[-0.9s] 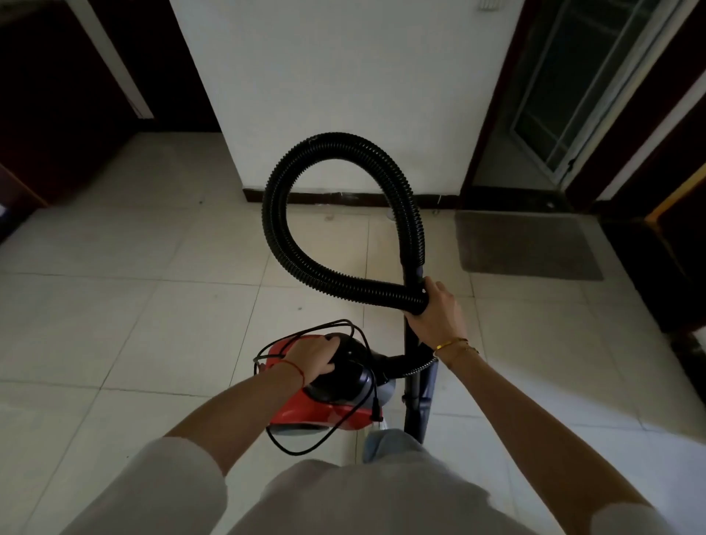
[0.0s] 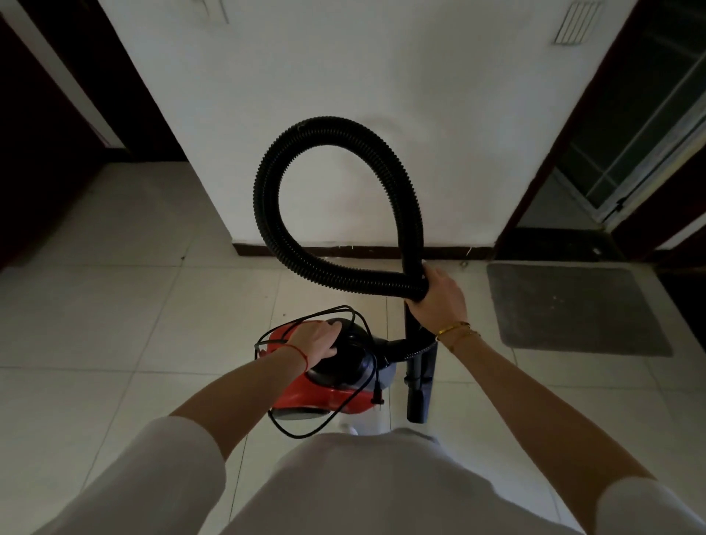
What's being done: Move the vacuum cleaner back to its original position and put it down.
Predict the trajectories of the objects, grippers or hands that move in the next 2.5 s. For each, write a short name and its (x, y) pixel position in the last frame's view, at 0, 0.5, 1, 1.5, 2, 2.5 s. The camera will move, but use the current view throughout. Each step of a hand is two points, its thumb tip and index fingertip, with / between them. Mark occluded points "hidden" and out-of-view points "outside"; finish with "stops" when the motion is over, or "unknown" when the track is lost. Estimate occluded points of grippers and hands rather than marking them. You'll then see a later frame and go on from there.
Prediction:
red and black vacuum cleaner with hose: (334, 370) (315, 264) (324, 224) (326, 244) (328, 255) (330, 259)
left hand: (335, 345)/(334, 328) (316, 257)/(319, 242) (320, 227)/(324, 219) (325, 245)/(328, 239) (324, 258)/(328, 252) (329, 261)/(330, 259)
right hand: (409, 291)/(413, 274) (372, 208)/(378, 197) (366, 197)/(362, 186) (360, 222)/(362, 213) (348, 234)/(351, 226) (341, 246)/(354, 226)

